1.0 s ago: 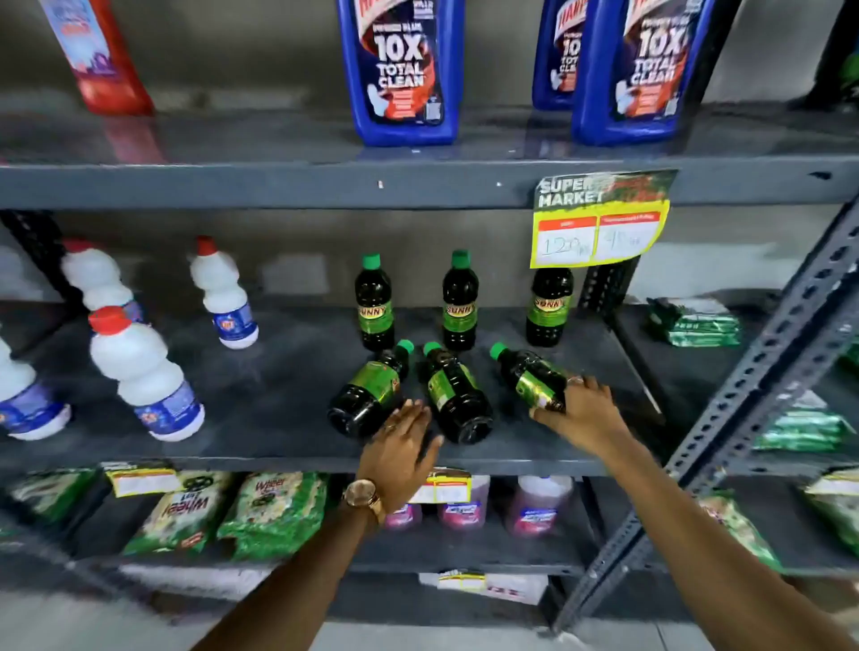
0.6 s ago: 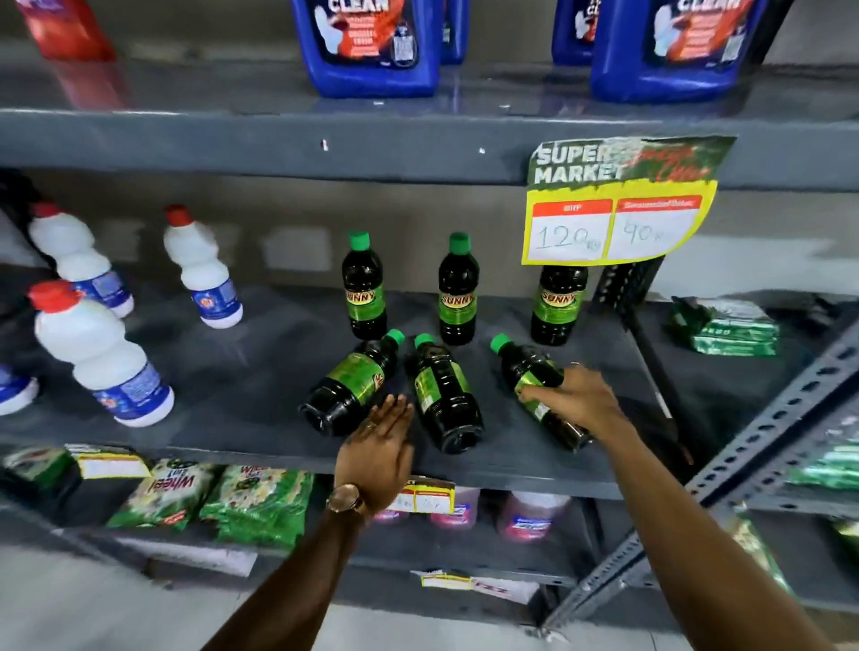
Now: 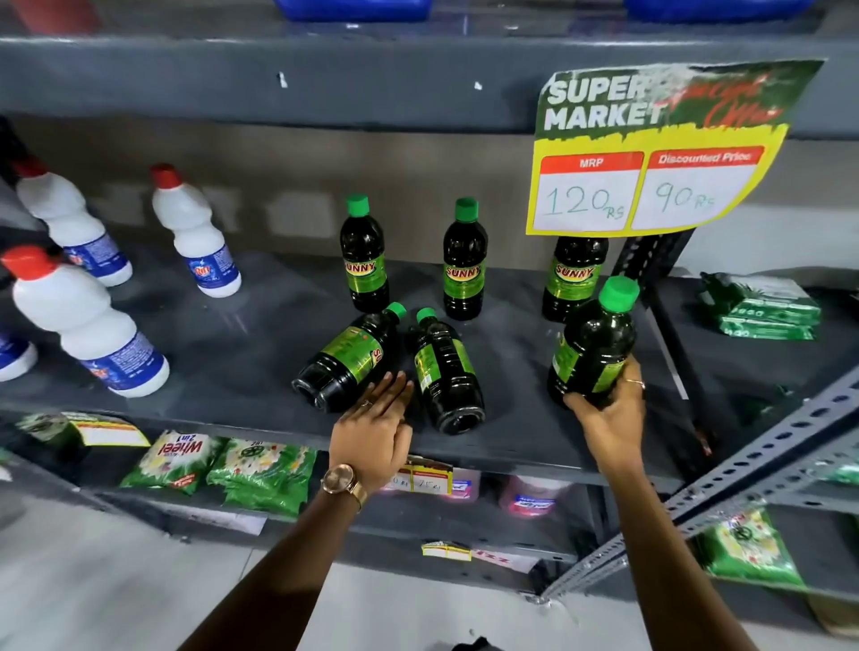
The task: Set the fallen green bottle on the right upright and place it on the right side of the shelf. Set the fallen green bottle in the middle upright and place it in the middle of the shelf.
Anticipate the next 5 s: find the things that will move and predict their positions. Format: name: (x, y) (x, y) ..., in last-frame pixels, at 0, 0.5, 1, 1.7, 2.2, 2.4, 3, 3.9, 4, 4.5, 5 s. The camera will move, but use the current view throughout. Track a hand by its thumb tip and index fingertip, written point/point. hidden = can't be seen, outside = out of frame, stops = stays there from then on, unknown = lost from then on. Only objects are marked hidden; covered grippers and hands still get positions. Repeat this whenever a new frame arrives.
dark bottle with green cap and label: (591, 346) (595, 339) (599, 333) (618, 420) (619, 407) stops
dark bottle with green cap and label: (446, 372) (446, 372) (446, 372) (446, 372) (446, 372) (446, 372) (472, 325) (476, 330) (477, 332) (470, 331) (469, 388)
left hand: (403, 418)/(409, 386) (402, 419)/(409, 385) (403, 421)/(409, 387) (401, 428)/(409, 396) (370, 417)/(372, 366) (285, 360)/(288, 329) (291, 369)/(296, 346) stops
right hand: (560, 396)/(605, 351) (548, 381)/(602, 350) (551, 373)/(607, 351) (562, 457)/(621, 436) (471, 505)/(491, 491) (431, 386)/(482, 370) (419, 345)/(480, 336) (424, 363)/(480, 351) (414, 355)/(490, 355) (424, 364)/(476, 351) (420, 424)/(471, 411)

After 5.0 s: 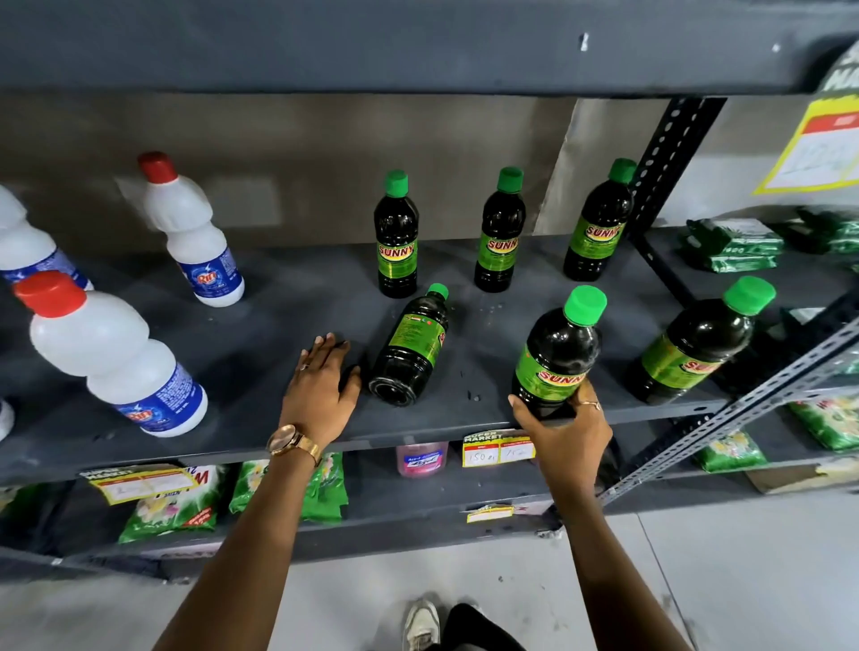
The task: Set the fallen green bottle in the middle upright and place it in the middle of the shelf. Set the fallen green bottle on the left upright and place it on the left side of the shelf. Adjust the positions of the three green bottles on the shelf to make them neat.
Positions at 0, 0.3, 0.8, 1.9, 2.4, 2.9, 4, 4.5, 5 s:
dark bottle with green cap and label: (694, 344) (694, 344) (694, 344) (694, 344) (694, 344) (694, 344) (694, 344) (694, 344) (677, 344)
dark bottle with green cap and label: (557, 354) (557, 358) (559, 354) (559, 354) (559, 354) (559, 354) (559, 354) (559, 354) (539, 356)
dark bottle with green cap and label: (411, 346) (411, 346) (411, 346) (419, 303) (414, 303) (407, 301) (402, 363) stops
left hand: (353, 368)/(344, 341) (353, 369)/(347, 341) (355, 369)/(347, 342) (346, 365)/(325, 331) (346, 365)/(326, 329) (346, 364)/(326, 329) (331, 393)/(307, 356) (590, 427)/(515, 356) (571, 415)/(512, 359)
right hand: (512, 398)/(552, 377) (513, 401)/(558, 378) (513, 415)/(608, 382) (393, 331)/(426, 308) (374, 355)/(424, 313) (384, 364)/(416, 327) (426, 456)/(455, 396) (636, 408)/(693, 364) (638, 407)/(669, 360)

